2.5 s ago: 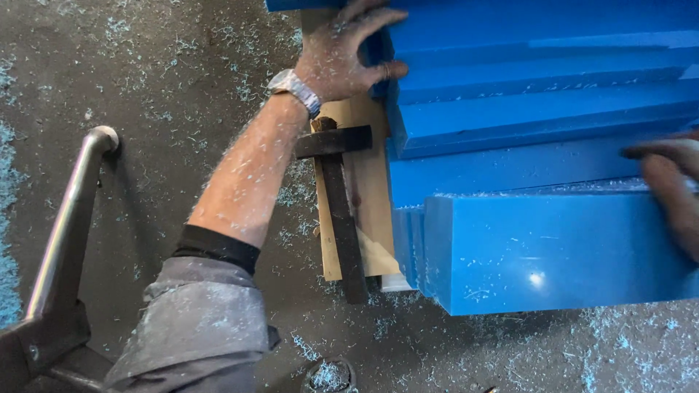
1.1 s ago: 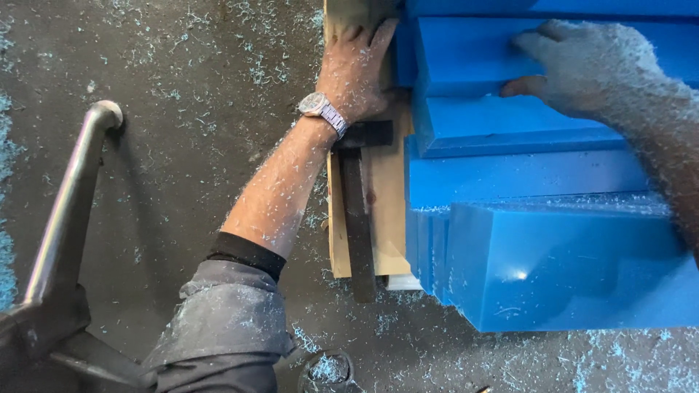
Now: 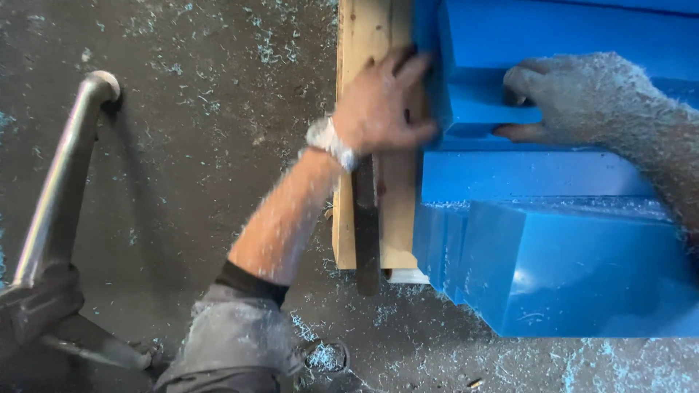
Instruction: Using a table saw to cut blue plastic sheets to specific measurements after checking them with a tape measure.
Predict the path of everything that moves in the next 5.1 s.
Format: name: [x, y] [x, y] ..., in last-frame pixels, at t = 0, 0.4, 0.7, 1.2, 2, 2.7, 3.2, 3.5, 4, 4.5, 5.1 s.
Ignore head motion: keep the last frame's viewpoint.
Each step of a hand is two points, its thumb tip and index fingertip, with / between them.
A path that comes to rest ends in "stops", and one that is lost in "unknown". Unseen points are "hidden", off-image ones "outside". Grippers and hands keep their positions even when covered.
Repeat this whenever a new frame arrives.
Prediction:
left hand: [426, 125]/[418, 44] [437, 160]/[431, 70] [441, 176]/[437, 76] [412, 262]/[422, 235] [424, 279]/[430, 251] [439, 297]/[447, 277] [446, 303]/[456, 283] [497, 346]/[502, 299] [658, 351]/outside outside outside
right hand: [504, 145]/[521, 84] [516, 148]/[522, 88] [557, 224]/[575, 184] outside [487, 356]/[495, 358] unknown

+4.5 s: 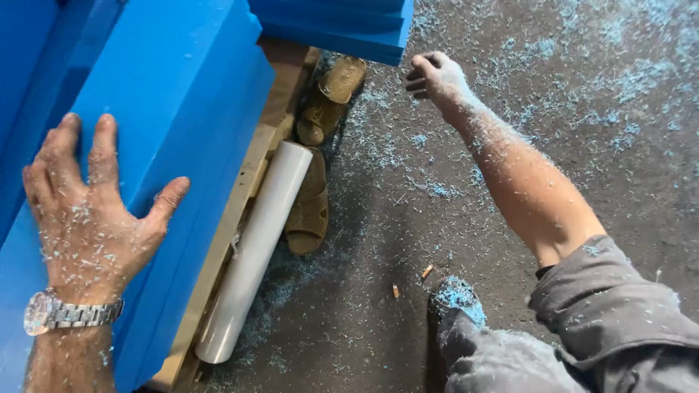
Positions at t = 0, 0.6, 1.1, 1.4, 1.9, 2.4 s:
left hand: [176, 189]/[104, 130] [190, 180]/[113, 114] [201, 179]/[126, 103] [204, 179]/[128, 104] [208, 177]/[129, 103] [210, 174]/[133, 100]
right hand: [417, 57]/[412, 65] [417, 47]/[408, 59] [409, 38]/[401, 56] [415, 29]/[407, 44] outside/[408, 9] [404, 5]/[414, 7]

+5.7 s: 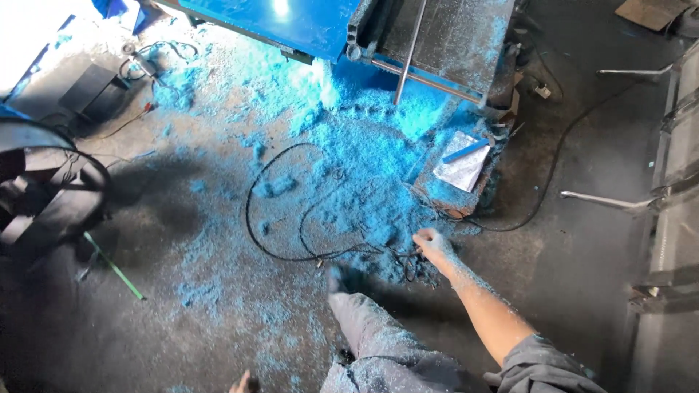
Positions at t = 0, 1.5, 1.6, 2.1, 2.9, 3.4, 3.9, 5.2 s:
right hand: [415, 237]/[421, 232] [414, 130]/[411, 140] [437, 127]/[432, 136] [475, 59]/[481, 64] [419, 42]/[423, 52] [499, 90]/[501, 96] [492, 84]/[481, 95] [420, 9]/[426, 10]

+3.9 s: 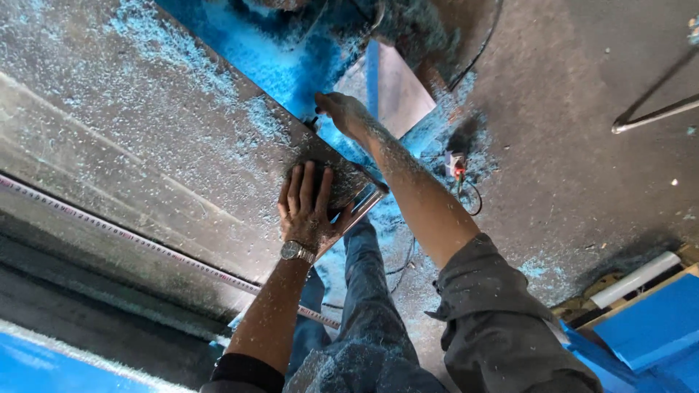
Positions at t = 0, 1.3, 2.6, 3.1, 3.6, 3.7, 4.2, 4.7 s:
large blue plastic sheet: [49, 371] [49, 371] [87, 360] [88, 357] [97, 357] [99, 356] stops
left hand: [347, 204]/[326, 170] outside outside outside outside stops
right hand: [318, 95]/[320, 99] outside/[219, 383] outside outside/[191, 389] outside/[190, 386] outside/[192, 385] [233, 392]/[192, 382] [231, 384]/[196, 375]

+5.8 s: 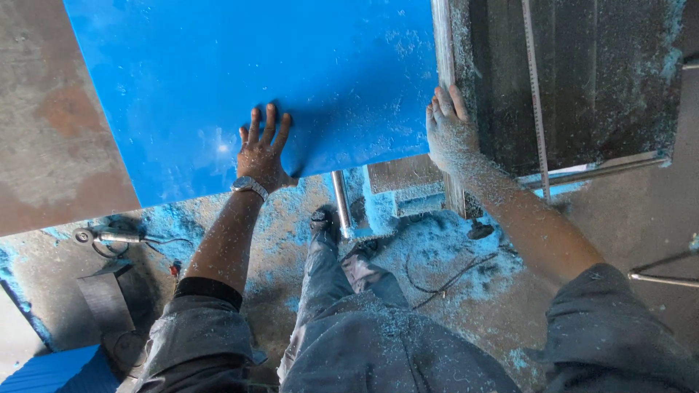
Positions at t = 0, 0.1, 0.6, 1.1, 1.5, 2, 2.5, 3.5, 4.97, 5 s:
large blue plastic sheet: [262, 68] [265, 71] [255, 60] [252, 51] [253, 59] [262, 78] [269, 91] [272, 117] [274, 139] [276, 138]
rusty metal sliding saw table: [49, 118] [55, 119] [45, 112] [9, 103] [28, 117] [50, 129] [71, 134] [90, 161] [121, 185] [121, 185]
left hand: [297, 191]/[289, 115] [298, 191]/[290, 116] [296, 190]/[289, 114] [297, 190]/[288, 115] [297, 191]/[287, 117] [298, 191]/[288, 116] [298, 190]/[288, 116] [295, 187]/[287, 114] [285, 183]/[267, 122] [286, 183]/[266, 123]
right hand: [442, 137]/[439, 101] [431, 158]/[434, 107] [429, 156]/[432, 110] [432, 158]/[435, 103] [433, 159]/[435, 105] [431, 161]/[435, 105] [432, 162]/[437, 105] [435, 160]/[437, 101] [473, 172]/[479, 157] [481, 189]/[488, 175]

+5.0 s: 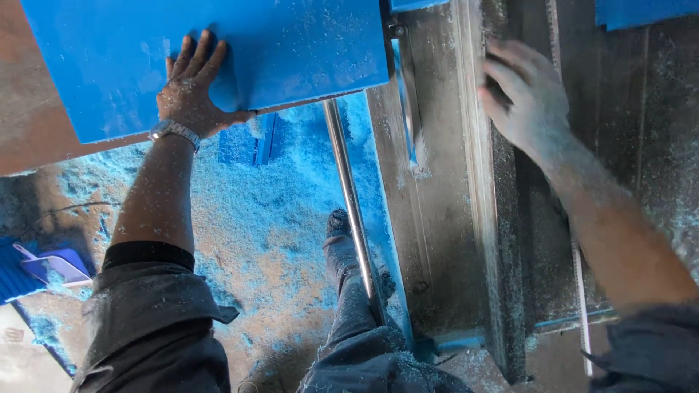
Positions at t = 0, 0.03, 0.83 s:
large blue plastic sheet: [213, 38] [216, 37] [492, 169]
left hand: [253, 127]/[223, 45] [253, 126]/[222, 46] outside/[656, 388]
right hand: [483, 90]/[489, 67] [495, 112]/[503, 91] [690, 356]/[692, 352]

